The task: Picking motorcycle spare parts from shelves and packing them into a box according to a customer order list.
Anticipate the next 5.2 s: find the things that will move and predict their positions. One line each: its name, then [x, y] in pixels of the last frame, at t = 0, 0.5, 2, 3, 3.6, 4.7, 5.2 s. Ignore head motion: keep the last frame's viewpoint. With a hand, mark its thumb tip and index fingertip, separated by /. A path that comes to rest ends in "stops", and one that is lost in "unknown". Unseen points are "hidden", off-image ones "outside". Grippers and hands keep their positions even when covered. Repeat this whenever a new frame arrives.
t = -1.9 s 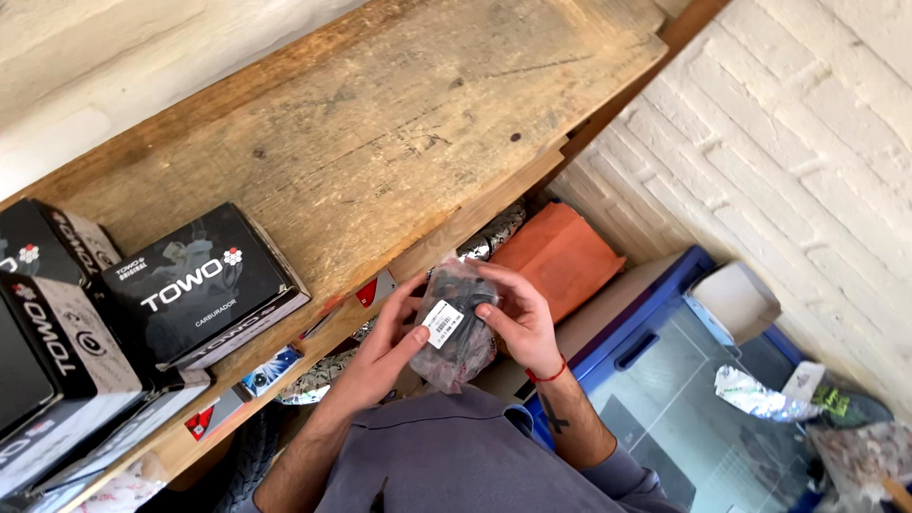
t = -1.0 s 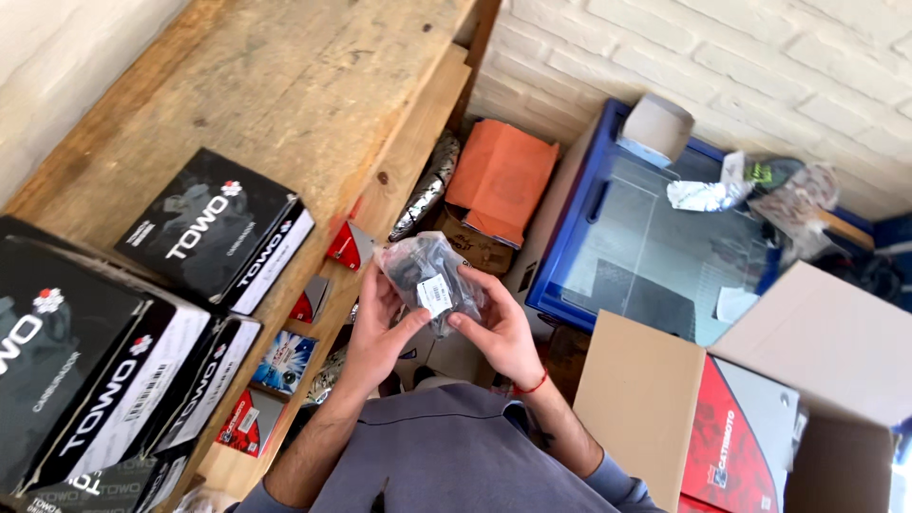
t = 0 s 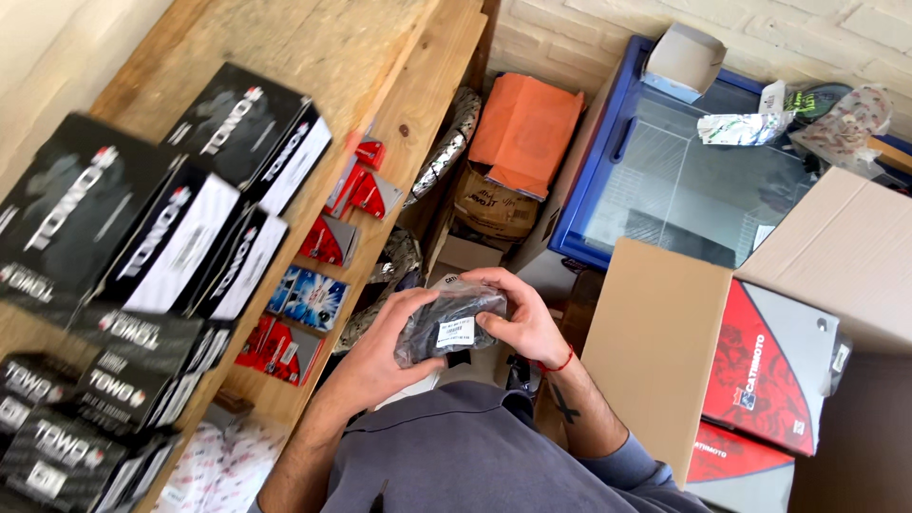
black part in clear plastic bag with white label: [450, 319] [375, 453] outside outside outside outside outside
left hand: [442, 362]/[438, 290] [365, 483]/[357, 420] outside outside outside outside outside/[864, 493]
right hand: [478, 317]/[463, 282] [389, 491]/[400, 420] outside outside outside outside outside

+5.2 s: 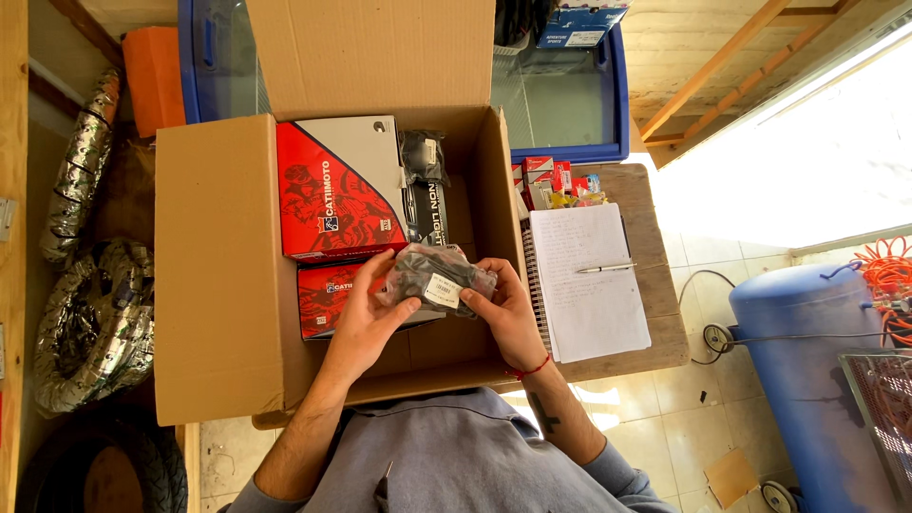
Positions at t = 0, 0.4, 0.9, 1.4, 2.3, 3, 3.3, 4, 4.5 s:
black part in clear plastic bag with white label: [435, 281] [427, 289] [444, 251] [438, 230] [425, 223] [425, 219] [425, 218] [430, 219] [419, 150]
left hand: [419, 300]/[394, 251] [411, 286]/[406, 248] [421, 268]/[407, 231] [417, 274]/[418, 253] [426, 291]/[432, 274] [427, 277]/[431, 258] [426, 262]/[430, 242] [419, 233]/[425, 215] [404, 233]/[410, 216]
right hand: [458, 293]/[472, 270] [447, 299]/[457, 277] [458, 271]/[468, 259] [447, 244]/[462, 241] [432, 264]/[444, 227] [437, 255]/[442, 230] [436, 254]/[444, 231] [436, 259]/[450, 230] [428, 190]/[438, 157]

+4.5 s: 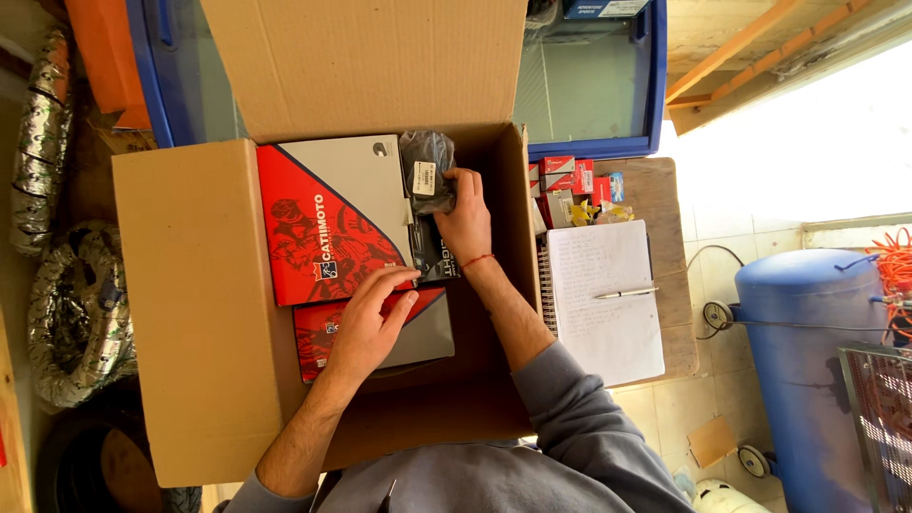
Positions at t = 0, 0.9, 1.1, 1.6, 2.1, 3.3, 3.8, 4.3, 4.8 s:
silver pen: [627, 294] [627, 294] [627, 294] [627, 294] [627, 294] [627, 294] [617, 290] [636, 288] [640, 310]
left hand: [414, 295]/[421, 274] [418, 327]/[426, 306] [423, 337]/[433, 315] [450, 377]/[461, 361] [540, 363]/[547, 358] [581, 355]/[594, 343] [601, 361]/[603, 343] [591, 367]/[598, 328] [590, 365]/[597, 327]
right hand: [438, 214]/[449, 179] [435, 246]/[461, 192] [453, 291]/[460, 257] [493, 390]/[489, 381] [555, 395]/[548, 378] [636, 320]/[633, 305] [614, 299]/[606, 287] [633, 293]/[631, 283] [644, 297]/[639, 285]

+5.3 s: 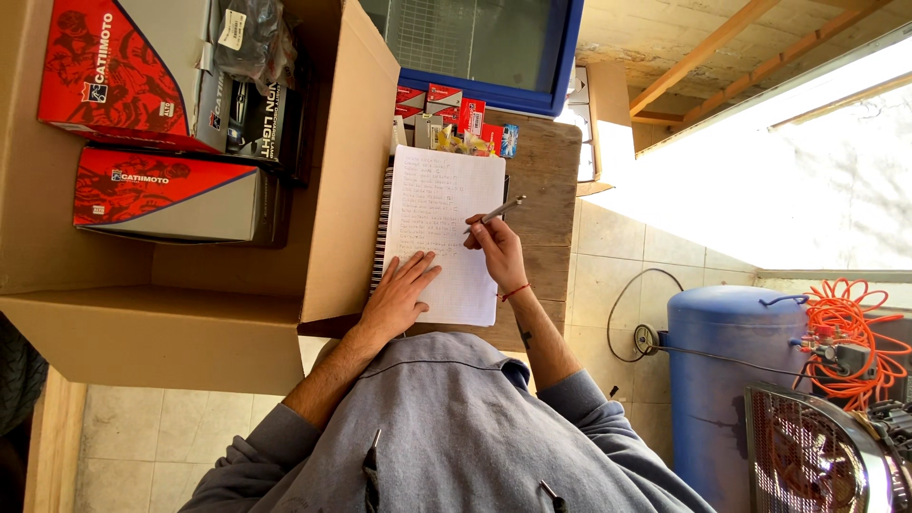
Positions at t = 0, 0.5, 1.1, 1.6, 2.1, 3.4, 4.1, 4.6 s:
silver pen: [494, 214] [444, 230] [427, 233] [425, 233] [468, 214] [467, 235] [483, 235] [464, 242]
left hand: [426, 308]/[439, 268] [425, 304]/[424, 261] stops
right hand: [475, 224]/[468, 222] [415, 236]/[420, 230] [400, 242]/[402, 234] [400, 240]/[402, 232] [441, 209]/[440, 202] [476, 235]/[463, 213] [483, 239]/[477, 231] [464, 247]/[458, 241]

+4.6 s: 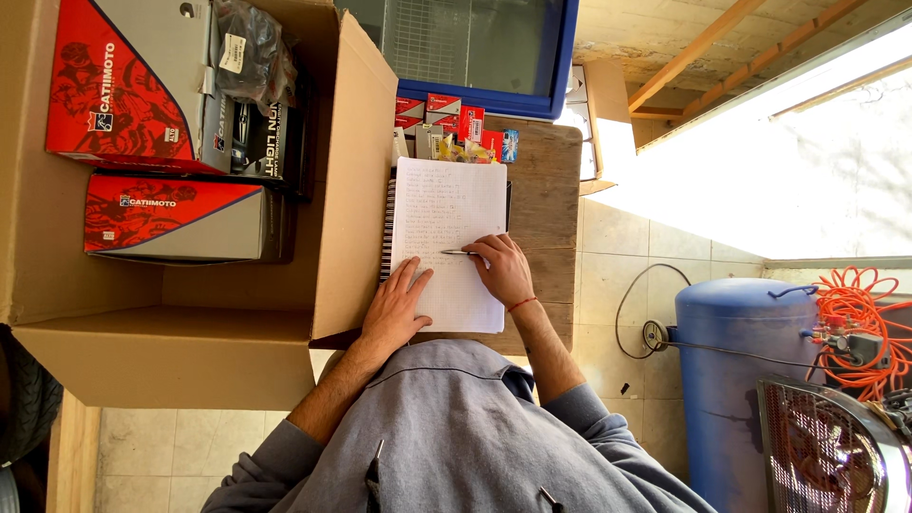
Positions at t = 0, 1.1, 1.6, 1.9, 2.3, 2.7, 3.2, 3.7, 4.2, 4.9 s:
right hand: [472, 257]/[466, 252] [474, 253]/[471, 247] [471, 252]/[469, 247] [471, 254]/[469, 244] [470, 253]/[468, 246] [474, 251]/[472, 246] [473, 252]/[471, 244] [472, 251]/[470, 244] [473, 252]/[470, 245] [458, 285]/[455, 282]

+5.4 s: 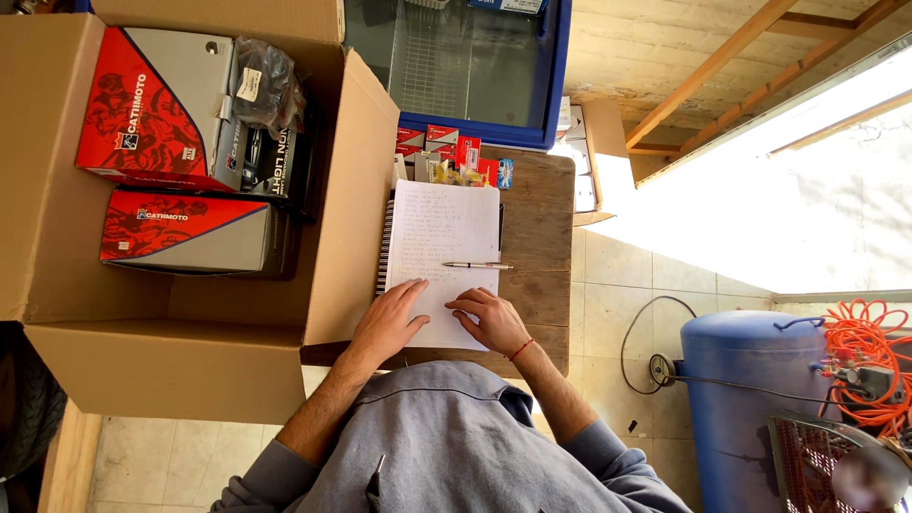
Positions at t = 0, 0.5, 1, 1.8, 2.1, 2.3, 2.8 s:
left hand: [427, 318]/[427, 284] [410, 308]/[415, 288] [416, 326]/[421, 288] [414, 327]/[420, 289] [415, 328]/[421, 289] [417, 324]/[420, 291] [314, 309]/[327, 291]
right hand: [454, 312]/[451, 309] [464, 293]/[458, 287] [465, 271]/[460, 264] [467, 282]/[462, 276] [462, 282]/[457, 278] [459, 283]/[454, 279] [403, 309]/[393, 294]

